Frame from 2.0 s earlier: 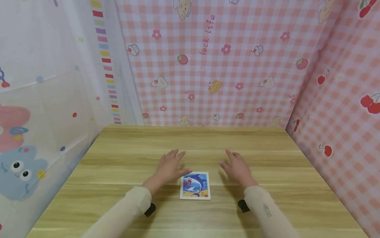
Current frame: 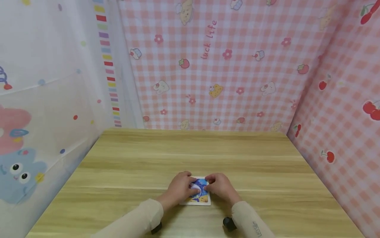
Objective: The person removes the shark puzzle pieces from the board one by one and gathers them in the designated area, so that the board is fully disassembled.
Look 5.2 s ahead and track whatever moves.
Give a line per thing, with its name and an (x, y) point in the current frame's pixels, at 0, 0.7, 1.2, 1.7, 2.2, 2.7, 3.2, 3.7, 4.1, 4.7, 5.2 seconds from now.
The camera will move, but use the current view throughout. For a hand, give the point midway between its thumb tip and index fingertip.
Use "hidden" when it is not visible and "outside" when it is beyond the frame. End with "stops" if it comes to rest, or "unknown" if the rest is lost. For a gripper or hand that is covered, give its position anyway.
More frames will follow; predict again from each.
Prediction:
light blue corner puzzle piece: (203, 182) (203, 181) (206, 179) (239, 181) (252, 184) stops
right hand: (203, 181) (203, 179) (207, 177) (238, 178) (251, 181) (251, 182) (249, 176) (220, 172) (202, 175) (199, 181) (199, 179)

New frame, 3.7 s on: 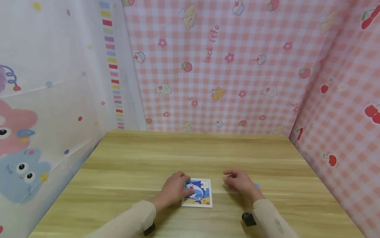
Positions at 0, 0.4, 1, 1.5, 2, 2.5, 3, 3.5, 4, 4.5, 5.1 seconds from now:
dark blue shark-back puzzle piece: (197, 184) (197, 184) (197, 184) (197, 183) (197, 184) (196, 182) (204, 182) (219, 183) (236, 182) (239, 185) (239, 186)
right hand: (222, 174) (204, 177) (201, 183) (201, 181) (201, 182) (199, 180) (206, 179) (221, 180) (238, 180) (241, 181) (237, 175)

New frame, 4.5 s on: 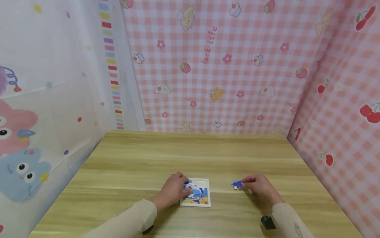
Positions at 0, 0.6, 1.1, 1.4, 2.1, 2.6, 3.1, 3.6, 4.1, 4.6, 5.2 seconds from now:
blue and white shark-nose puzzle piece: (188, 184) (188, 184) (188, 184) (188, 184) (187, 184) (187, 183) (188, 182) (191, 180) (209, 177) (221, 181) (221, 184)
right hand: (239, 181) (235, 175) (215, 172) (196, 175) (189, 181) (188, 179) (188, 179) (193, 175) (210, 173) (222, 177) (221, 181)

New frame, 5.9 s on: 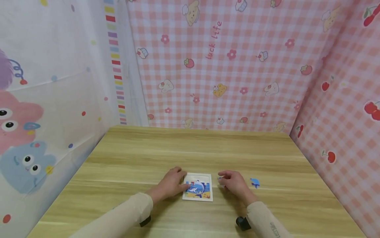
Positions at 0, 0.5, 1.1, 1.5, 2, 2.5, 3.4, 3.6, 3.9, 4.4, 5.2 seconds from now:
blue puzzle piece with dark stripe: (206, 187) (206, 187) (206, 187) (206, 186) (206, 184) (217, 183) (255, 191) (258, 195) stops
left hand: (187, 177) (198, 184) (199, 185) (199, 186) (199, 185) (199, 186) (199, 187) (200, 186) (200, 186) (199, 187) (196, 185)
right hand: (217, 175) (207, 181) (206, 183) (205, 183) (204, 181) (216, 180) (253, 188) (255, 191) (257, 192) (257, 191) (228, 176)

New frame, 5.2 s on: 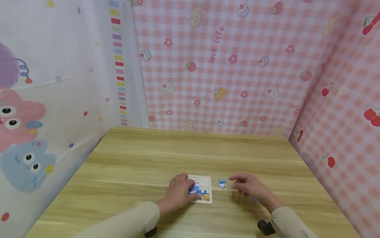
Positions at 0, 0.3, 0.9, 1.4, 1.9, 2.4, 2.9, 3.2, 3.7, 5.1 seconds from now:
blue and white shark-belly puzzle piece: (197, 189) (197, 189) (198, 189) (196, 188) (197, 187) (212, 187) (241, 187) (242, 193) stops
left hand: (196, 187) (191, 186) (192, 187) (192, 188) (193, 187) (193, 188) (193, 188) (193, 188) (193, 188) (186, 182)
right hand: (228, 179) (211, 179) (200, 184) (198, 183) (198, 182) (214, 181) (241, 184) (242, 189) (241, 191) (197, 181)

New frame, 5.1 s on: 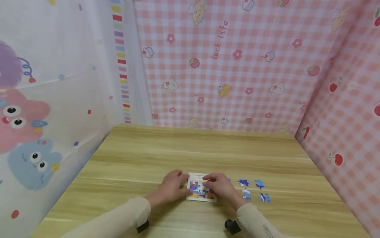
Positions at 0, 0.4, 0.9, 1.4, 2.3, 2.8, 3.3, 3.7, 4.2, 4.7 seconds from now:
blue and red puzzle piece: (194, 185) (194, 185) (195, 185) (195, 185) (231, 188) (229, 192) hidden hidden hidden hidden
left hand: (190, 181) (190, 182) (190, 182) (190, 183) (191, 183) (191, 182) (190, 182) (195, 183) stops
right hand: (201, 179) (199, 183) (197, 182) (196, 182) (233, 185) (233, 187) (218, 184) (207, 188) stops

